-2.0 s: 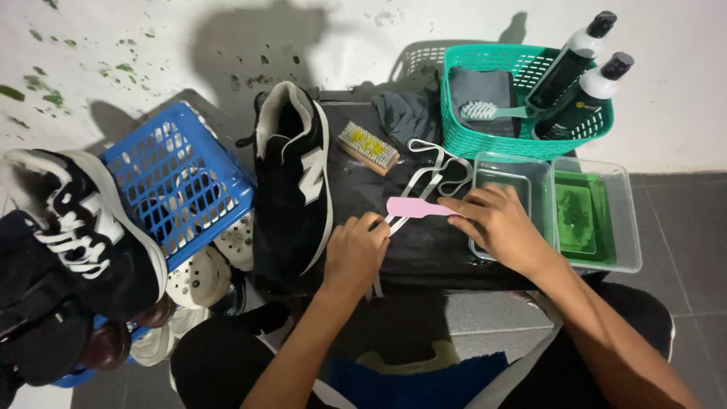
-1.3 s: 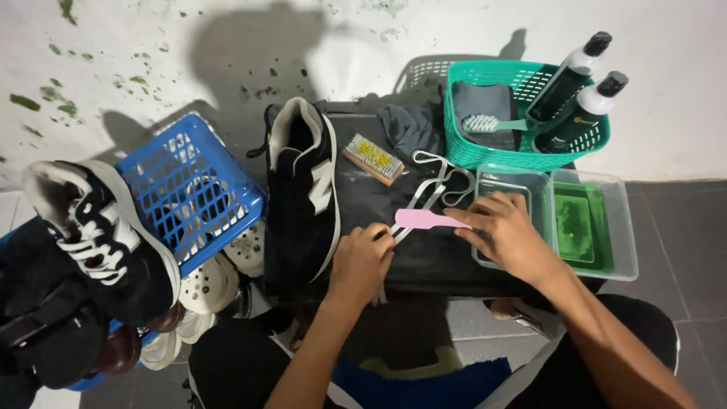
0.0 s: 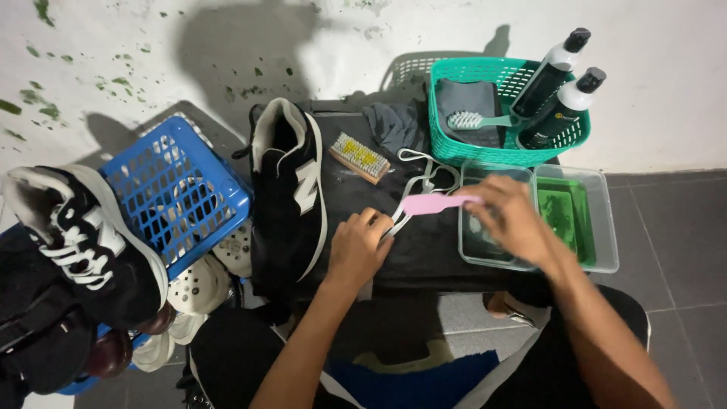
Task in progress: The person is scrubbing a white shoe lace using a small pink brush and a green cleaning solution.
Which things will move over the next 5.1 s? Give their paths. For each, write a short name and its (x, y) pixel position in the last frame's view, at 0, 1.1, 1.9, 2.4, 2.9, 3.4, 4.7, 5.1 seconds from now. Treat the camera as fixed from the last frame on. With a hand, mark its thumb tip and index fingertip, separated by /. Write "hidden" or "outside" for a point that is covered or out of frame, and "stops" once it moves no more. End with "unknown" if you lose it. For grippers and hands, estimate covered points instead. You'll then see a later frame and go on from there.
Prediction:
small pink brush: (440, 202) (504, 198) (464, 218) (448, 212) (446, 214) (436, 203) (447, 196) (442, 201)
left hand: (390, 240)/(390, 226) (385, 242)/(389, 224) (389, 242)/(388, 225) (391, 243)/(393, 228) (396, 240)/(392, 231) (393, 238)/(385, 232) (387, 236)/(378, 234) (387, 237)/(377, 234)
right hand: (466, 209)/(457, 201) (528, 194)/(520, 188) (486, 214)/(474, 209) (472, 219)/(464, 202) (466, 220)/(458, 206) (457, 210)/(450, 199) (468, 206)/(469, 199) (467, 213)/(459, 200)

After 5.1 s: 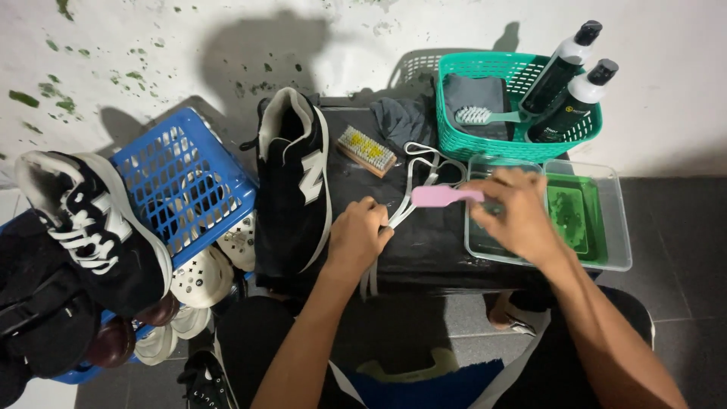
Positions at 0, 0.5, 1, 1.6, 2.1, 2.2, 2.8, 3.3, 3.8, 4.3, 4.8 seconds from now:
small pink brush: (445, 197) (428, 215) (436, 206) (433, 201) (432, 206) (440, 194) (437, 204) (446, 207) (444, 200) stops
white shoelace: (417, 182) (419, 188) (420, 185) (422, 180) (425, 187) (413, 201) (423, 186) (424, 187) (419, 182) stops
right hand: (469, 208)/(462, 195) (452, 220)/(440, 214) (459, 211)/(456, 205) (455, 217)/(448, 201) (451, 217)/(452, 205) (457, 204)/(463, 200) (458, 209)/(447, 201) (470, 210)/(458, 202) stops

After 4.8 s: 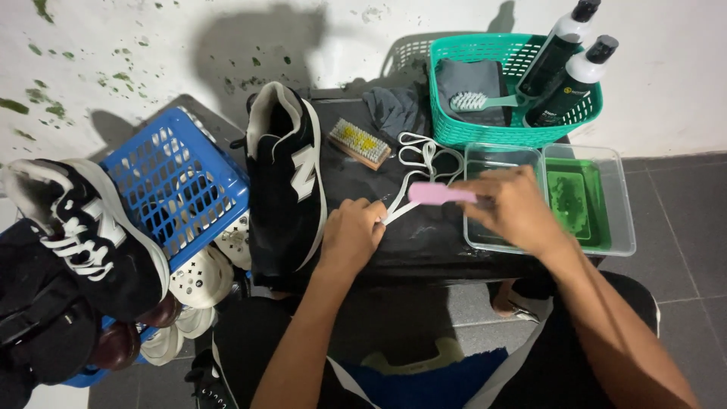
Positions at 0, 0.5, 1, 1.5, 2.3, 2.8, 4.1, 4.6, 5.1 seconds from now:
small pink brush: (443, 194) (448, 185) (436, 186) (429, 203) (429, 194) (425, 205) (432, 192) (430, 195) (423, 226)
right hand: (463, 206)/(450, 192) (463, 196)/(456, 184) (453, 196)/(456, 192) (445, 208)/(439, 201) (448, 200)/(443, 190) (444, 209)/(438, 200) (449, 203)/(453, 192) (447, 203)/(447, 195) (437, 244)/(434, 227)

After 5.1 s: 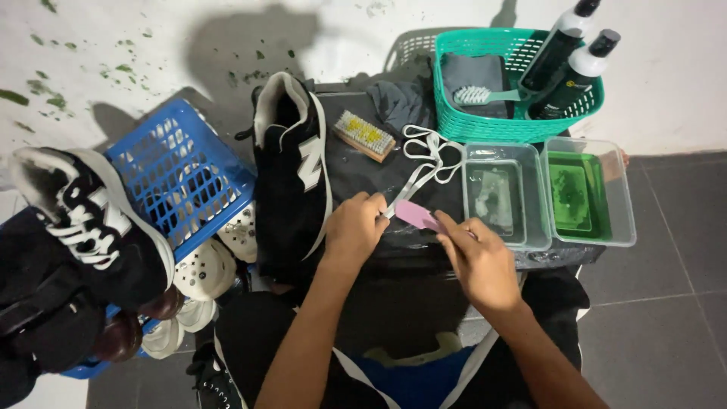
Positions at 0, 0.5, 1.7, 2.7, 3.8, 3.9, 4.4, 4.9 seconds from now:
small pink brush: (425, 219) (416, 240) (408, 216) (429, 185) (436, 174) (430, 183) (432, 181) (434, 178)
white shoelace: (419, 177) (420, 178) (419, 176) (420, 171) (402, 192) (419, 171) (415, 171) (405, 194)
left hand: (384, 223)/(381, 215) (384, 224)/(382, 214) (378, 218)/(381, 213) (380, 219)/(380, 212) (377, 220)/(374, 214) (376, 217)/(374, 214) (366, 215)/(368, 219) (373, 228)/(371, 221)
right hand: (439, 238)/(436, 221) (434, 268)/(428, 236) (424, 246)/(421, 215) (451, 192)/(448, 179) (457, 173)/(457, 165) (450, 183)/(451, 176) stops

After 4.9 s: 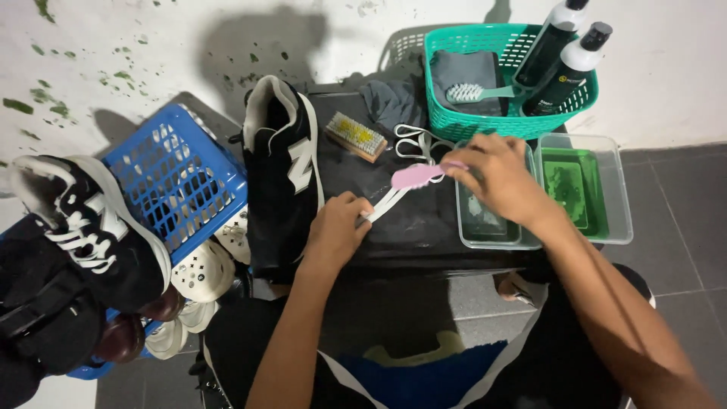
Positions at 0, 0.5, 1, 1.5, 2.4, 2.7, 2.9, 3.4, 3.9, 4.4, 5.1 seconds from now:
small pink brush: (427, 174) (415, 187) (412, 191) (419, 177) (415, 195) (413, 187) (429, 174) (434, 171) (423, 185) stops
white shoelace: (400, 191) (409, 173) (411, 172) (410, 164) (414, 170) (409, 170) (399, 187) (402, 186) (413, 171) stops
right hand: (447, 175)/(445, 167) (436, 186)/(433, 179) (430, 186)/(428, 182) (442, 184)/(436, 173) (439, 196)/(432, 185) (437, 194)/(430, 184) (451, 185)/(449, 173) (459, 179)/(451, 165) (447, 185)/(441, 177) stops

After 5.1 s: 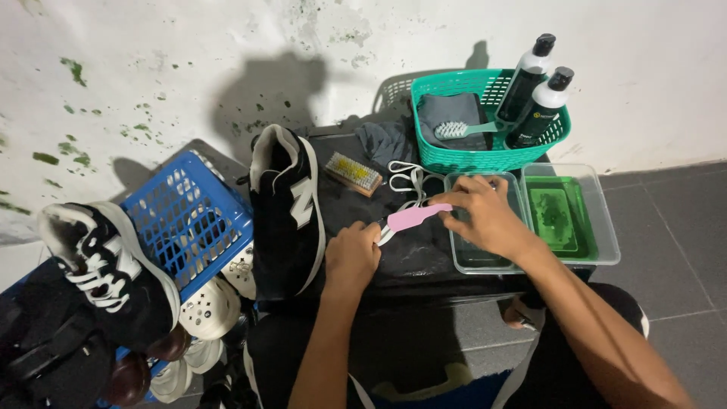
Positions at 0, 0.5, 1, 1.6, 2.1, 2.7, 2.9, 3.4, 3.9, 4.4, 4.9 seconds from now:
small pink brush: (418, 216) (420, 214) (420, 212) (417, 213) (417, 216) (416, 220) (423, 205) (415, 219) (418, 211) (423, 211) (437, 199)
white shoelace: (409, 203) (410, 203) (411, 201) (410, 200) (410, 202) (410, 204) (401, 219) (410, 203) (410, 199) (412, 198) (404, 213)
left hand: (371, 247)/(373, 247) (372, 245)/(375, 245) (373, 245)/(375, 246) (373, 243)/(378, 243) (376, 243)/(379, 245) (377, 249)/(372, 249) (377, 249)/(373, 247) (375, 248)/(373, 246) (388, 248)/(380, 232) (390, 244)/(385, 228) (385, 244)/(379, 228)
right hand: (442, 217)/(436, 209) (442, 214)/(435, 206) (444, 214)/(437, 207) (438, 214)/(433, 207) (439, 217)/(432, 211) (439, 221)/(430, 214) (446, 211)/(439, 200) (438, 220)/(426, 213) (439, 214)/(433, 210) (446, 211)/(435, 203) (463, 201)/(449, 191)

